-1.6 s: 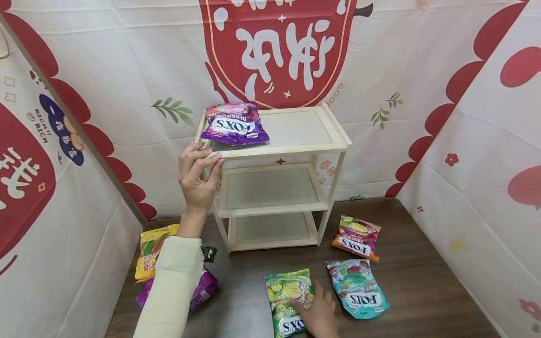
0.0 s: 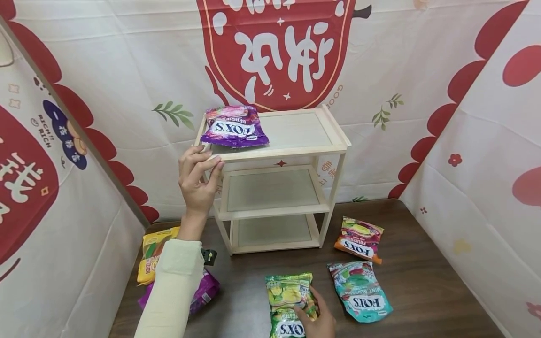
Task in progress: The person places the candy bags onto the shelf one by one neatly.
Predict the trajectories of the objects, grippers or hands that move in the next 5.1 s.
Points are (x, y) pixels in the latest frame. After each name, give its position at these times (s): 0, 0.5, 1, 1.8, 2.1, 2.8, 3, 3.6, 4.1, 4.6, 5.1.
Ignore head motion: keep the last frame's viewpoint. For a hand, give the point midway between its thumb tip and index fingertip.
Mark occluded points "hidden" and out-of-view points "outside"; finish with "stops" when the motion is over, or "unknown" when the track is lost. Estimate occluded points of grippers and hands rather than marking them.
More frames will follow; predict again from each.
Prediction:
green Fox's candy bag: (290, 307) (293, 300) (299, 287) (305, 266) (309, 254) (317, 226) (319, 216) (326, 184) (325, 166) (325, 137) (313, 129)
right hand: (311, 294) (316, 286) (321, 273) (330, 253) (336, 241) (348, 214) (351, 204) (359, 176) (358, 153) (357, 122) (341, 111)

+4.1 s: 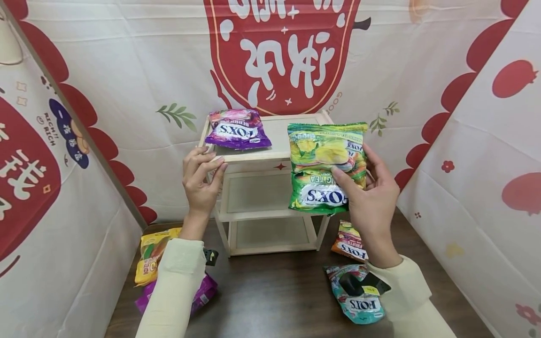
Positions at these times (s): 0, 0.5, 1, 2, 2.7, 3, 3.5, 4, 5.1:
green Fox's candy bag: (326, 168) (327, 141) (315, 132) (302, 133) (300, 134) (301, 134) (303, 134) (302, 132) (296, 127)
right hand: (359, 157) (358, 127) (343, 116) (326, 118) (324, 133) (317, 150) (312, 150) (306, 148) (302, 142)

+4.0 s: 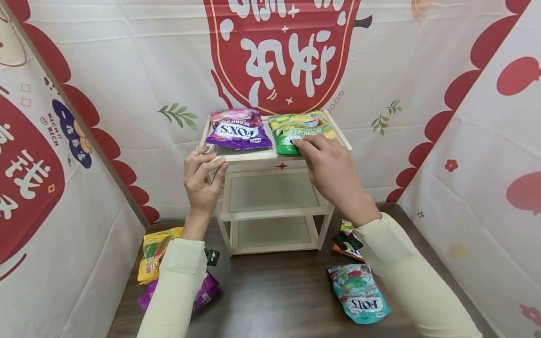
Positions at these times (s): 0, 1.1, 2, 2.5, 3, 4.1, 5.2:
right hand: (306, 148) (302, 141) (299, 139) (300, 140) (306, 143) (355, 198) (370, 254)

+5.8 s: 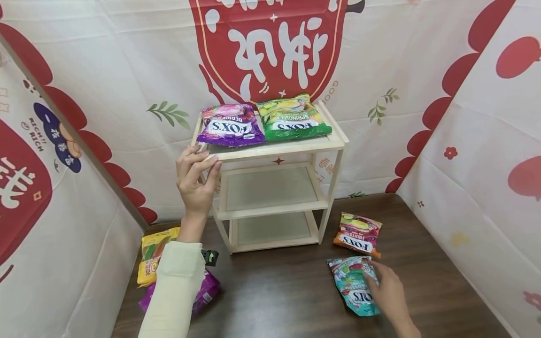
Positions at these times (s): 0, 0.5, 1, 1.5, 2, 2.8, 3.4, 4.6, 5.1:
teal Fox's candy bag: (357, 285) (357, 284) (354, 285) (352, 286) (343, 287) (330, 285) (316, 283) (287, 283) (278, 284)
right hand: (377, 269) (374, 271) (370, 273) (369, 275) (361, 276) (348, 272) (332, 269) (303, 269) (293, 269)

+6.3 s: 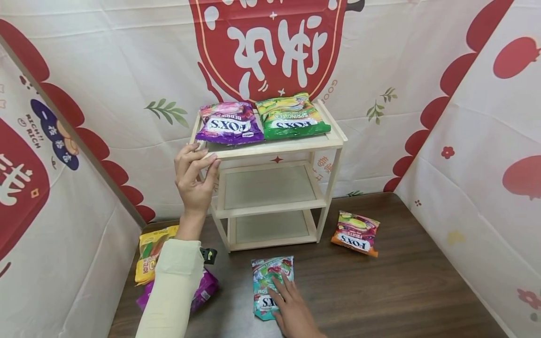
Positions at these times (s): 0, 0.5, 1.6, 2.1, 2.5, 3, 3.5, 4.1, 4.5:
teal Fox's candy bag: (273, 287) (273, 288) (272, 288) (272, 288) (272, 290) (271, 283) (270, 274) (268, 253) (268, 237)
right hand: (277, 300) (276, 301) (291, 278) (291, 277) (292, 278) (292, 271) (291, 264) (292, 245) (293, 230)

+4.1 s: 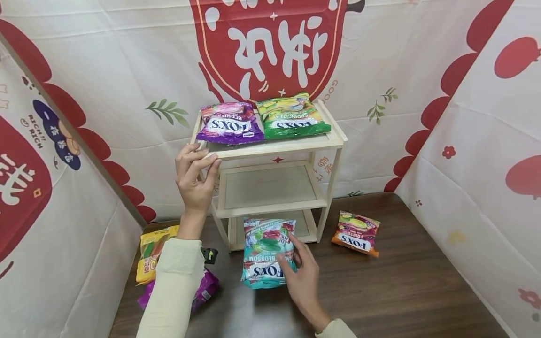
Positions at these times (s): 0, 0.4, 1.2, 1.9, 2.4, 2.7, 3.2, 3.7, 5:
teal Fox's candy bag: (268, 253) (269, 237) (260, 212) (249, 208) (247, 201) (245, 198) (245, 198) (247, 196) (245, 192)
right hand: (292, 244) (293, 230) (283, 201) (272, 194) (269, 186) (267, 184) (262, 196) (240, 225) (242, 222)

